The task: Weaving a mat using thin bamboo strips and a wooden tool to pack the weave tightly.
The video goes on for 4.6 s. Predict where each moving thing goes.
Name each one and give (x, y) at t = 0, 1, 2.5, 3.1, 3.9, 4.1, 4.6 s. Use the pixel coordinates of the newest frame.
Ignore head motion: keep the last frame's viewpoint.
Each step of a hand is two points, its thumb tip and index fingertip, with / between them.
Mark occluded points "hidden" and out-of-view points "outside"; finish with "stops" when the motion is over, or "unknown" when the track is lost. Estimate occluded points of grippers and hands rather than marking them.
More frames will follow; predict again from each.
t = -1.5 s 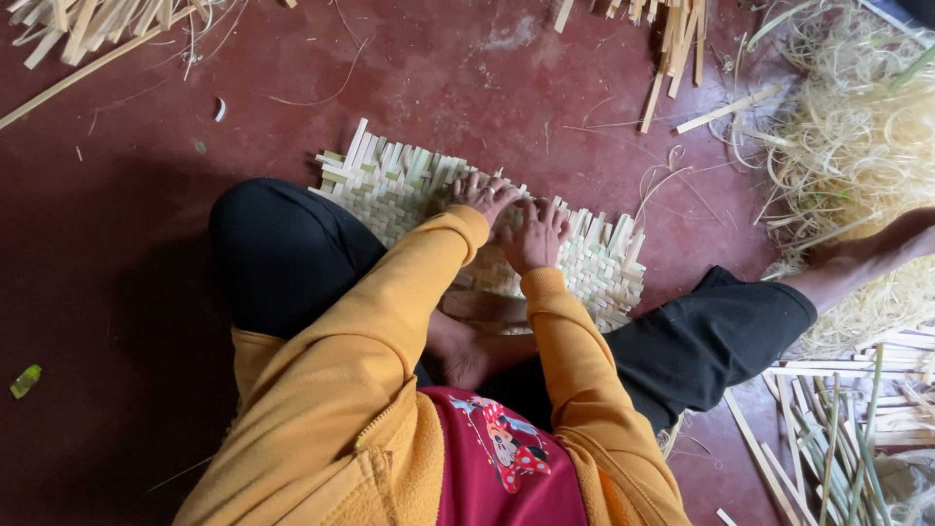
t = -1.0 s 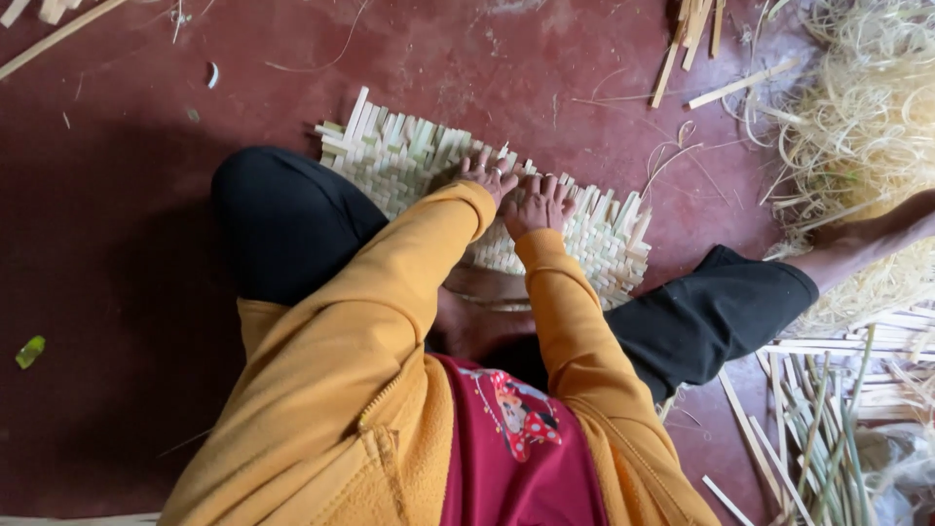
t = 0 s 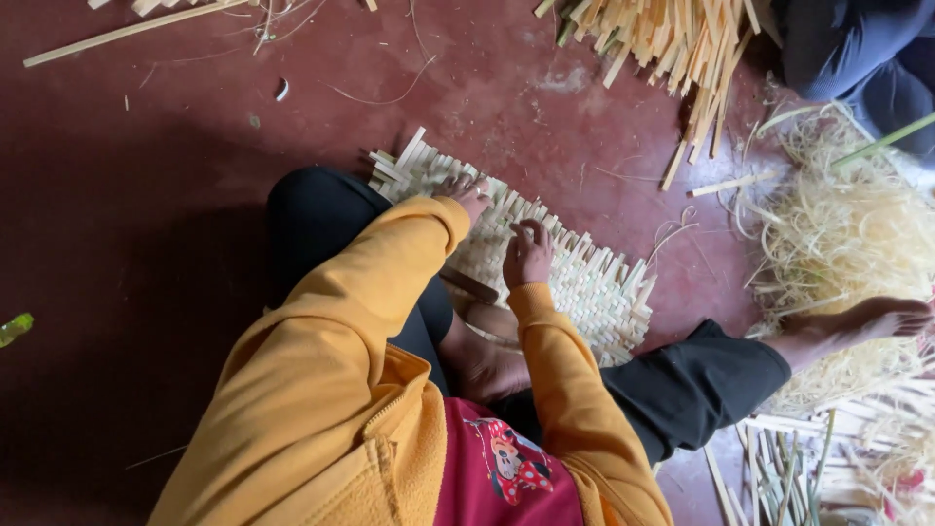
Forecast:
left hand: (476, 219)/(483, 201) (473, 208)/(484, 205) (444, 185)/(456, 179) (430, 172)/(451, 136) (441, 174)/(461, 149) (429, 182)/(461, 150) (437, 158)/(464, 127)
right hand: (515, 237)/(508, 225) (488, 233)/(502, 220) (460, 212)/(483, 201) (493, 244)/(511, 215) (482, 240)/(518, 209) (501, 255)/(522, 224) (752, 453)/(772, 448)

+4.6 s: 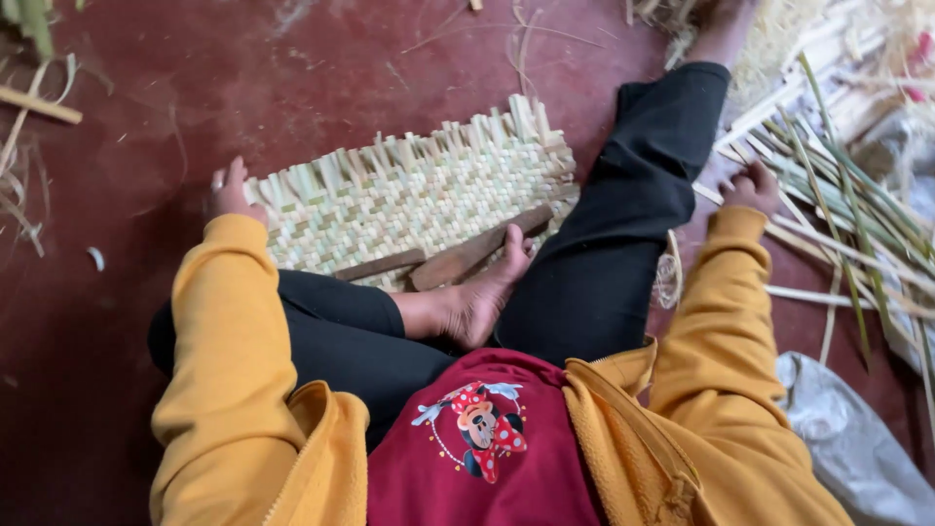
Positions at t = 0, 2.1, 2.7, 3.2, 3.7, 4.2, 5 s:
green bamboo strip: hidden outside (332, 222) (375, 217) (421, 199) (415, 197) (438, 112)
pale bamboo strip: hidden hidden (349, 221) (379, 228) stops
left hand: (252, 206)/(243, 159) outside (326, 228)/(332, 219) (354, 215)/(354, 220) (301, 232)/(292, 237) (252, 238)/(241, 239) (344, 253)/(344, 247)
right hand: (734, 173)/(748, 153) (523, 191)/(515, 185) (552, 158)/(548, 144) (463, 210)/(458, 200) (501, 183)/(508, 184) (488, 177)/(503, 174) (456, 95)/(465, 69)

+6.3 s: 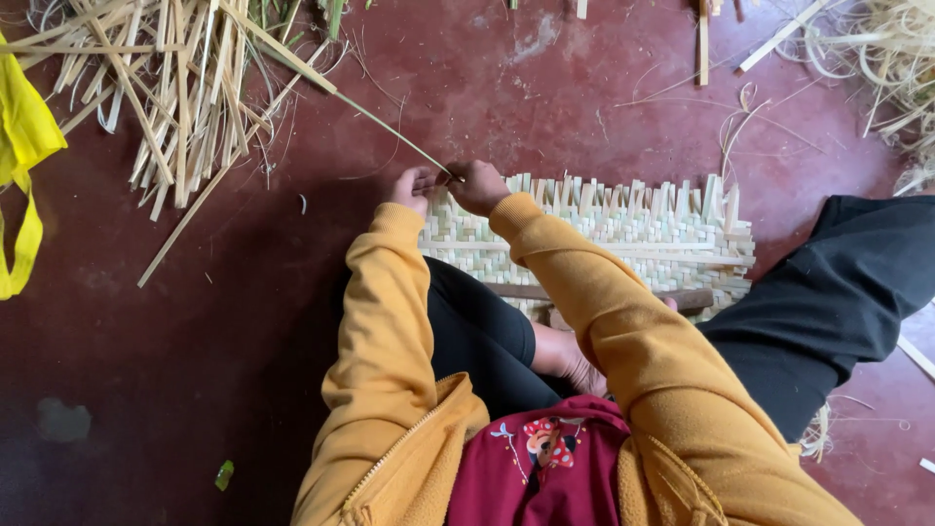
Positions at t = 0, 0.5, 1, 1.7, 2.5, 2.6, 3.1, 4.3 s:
green bamboo strip: (348, 101) (378, 108) (366, 134) (399, 121) (411, 118) (437, 114) (581, 175) (571, 207)
woven bamboo mat: (580, 244) (580, 244) (580, 244) (580, 244) (580, 244) (580, 244) (532, 270) (543, 263)
left hand: (424, 193)/(431, 165) (446, 197)/(443, 185) (451, 194)/(450, 187) (466, 215)/(469, 195) (474, 240)/(481, 201) (470, 248)/(479, 209) (454, 261)/(471, 219) (403, 194)/(401, 169)
right hand: (445, 184)/(440, 180) (462, 176)/(455, 171) (454, 181)/(461, 180) (477, 187)/(480, 180) (499, 197)/(495, 178) (501, 179)/(503, 164) (560, 179)/(556, 176) (547, 204)/(538, 197)

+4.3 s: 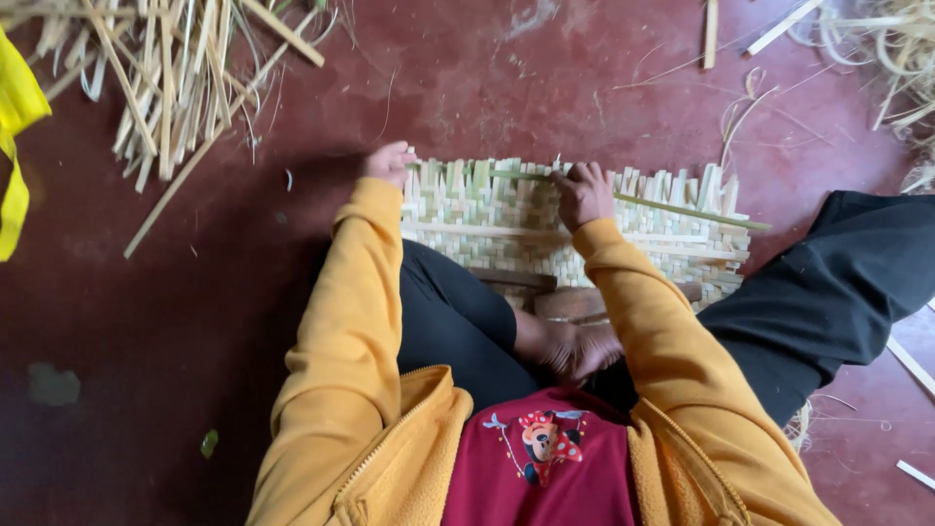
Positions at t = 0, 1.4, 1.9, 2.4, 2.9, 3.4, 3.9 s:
green bamboo strip: (584, 188) (587, 183) (603, 202) (605, 207) (577, 196) (584, 203) (573, 280)
woven bamboo mat: (562, 234) (562, 234) (562, 234) (562, 234) (562, 234) (562, 234) (550, 247)
left hand: (410, 168)/(408, 141) (397, 164)/(401, 159) (439, 212)/(445, 188) (441, 205)/(451, 183) (436, 201)/(442, 188) (504, 202)/(509, 194) (506, 198)/(509, 190)
right hand: (560, 184)/(551, 177) (561, 187)/(558, 169) (472, 214)/(477, 186) (483, 231)/(480, 188) (491, 233)/(478, 183) (537, 254)/(533, 207) (513, 176)/(509, 156)

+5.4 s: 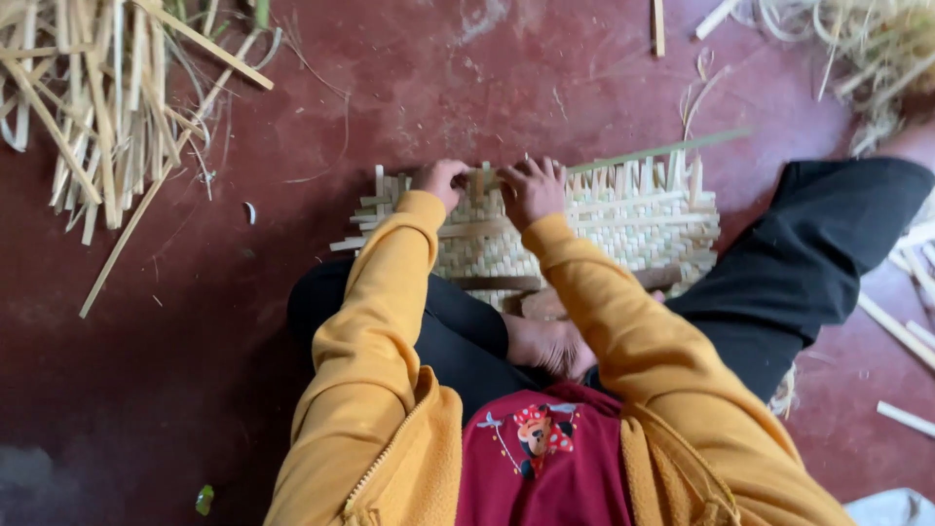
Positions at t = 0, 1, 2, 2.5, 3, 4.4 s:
green bamboo strip: (584, 165) (574, 177) (579, 258) (588, 265) (616, 140) (600, 184)
left hand: (467, 192)/(468, 175) (484, 167)/(476, 169) (496, 201)/(497, 198) (495, 201)/(493, 197) (489, 191)/(494, 186) (514, 200)/(524, 187)
right hand: (499, 182)/(494, 171) (524, 228)/(510, 207) (496, 162)/(504, 162) (501, 177)/(503, 172) (495, 187)/(498, 192) (556, 229)/(539, 216)

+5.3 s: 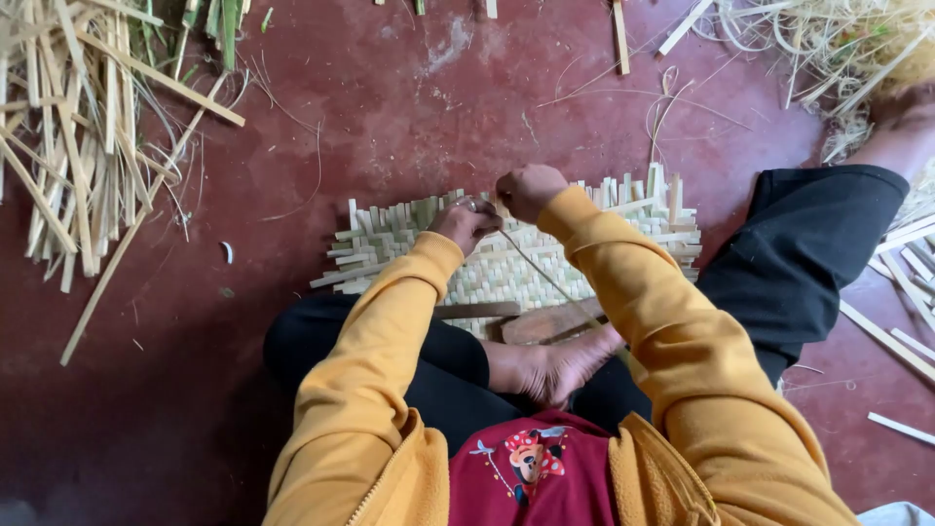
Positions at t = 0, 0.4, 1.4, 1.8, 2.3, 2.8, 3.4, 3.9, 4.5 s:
green bamboo strip: (548, 278) (515, 178) (600, 212) (596, 210) (579, 284) (564, 291) (530, 164) (628, 195) (630, 206)
left hand: (497, 228)/(500, 223) (484, 214)/(497, 210) (501, 213)/(495, 187) (520, 222)/(526, 214) (524, 229)/(530, 225) (524, 223)/(527, 219) (513, 204)/(521, 197) (513, 222)/(518, 204) (520, 207)/(529, 178)
right hand: (504, 192)/(505, 191) (493, 210)/(501, 204) (545, 212)/(527, 218) (563, 246)/(548, 223) (558, 204)/(554, 187) (527, 184)/(526, 184) (527, 207)/(534, 202) (550, 200)/(556, 202) (564, 211)/(566, 196)

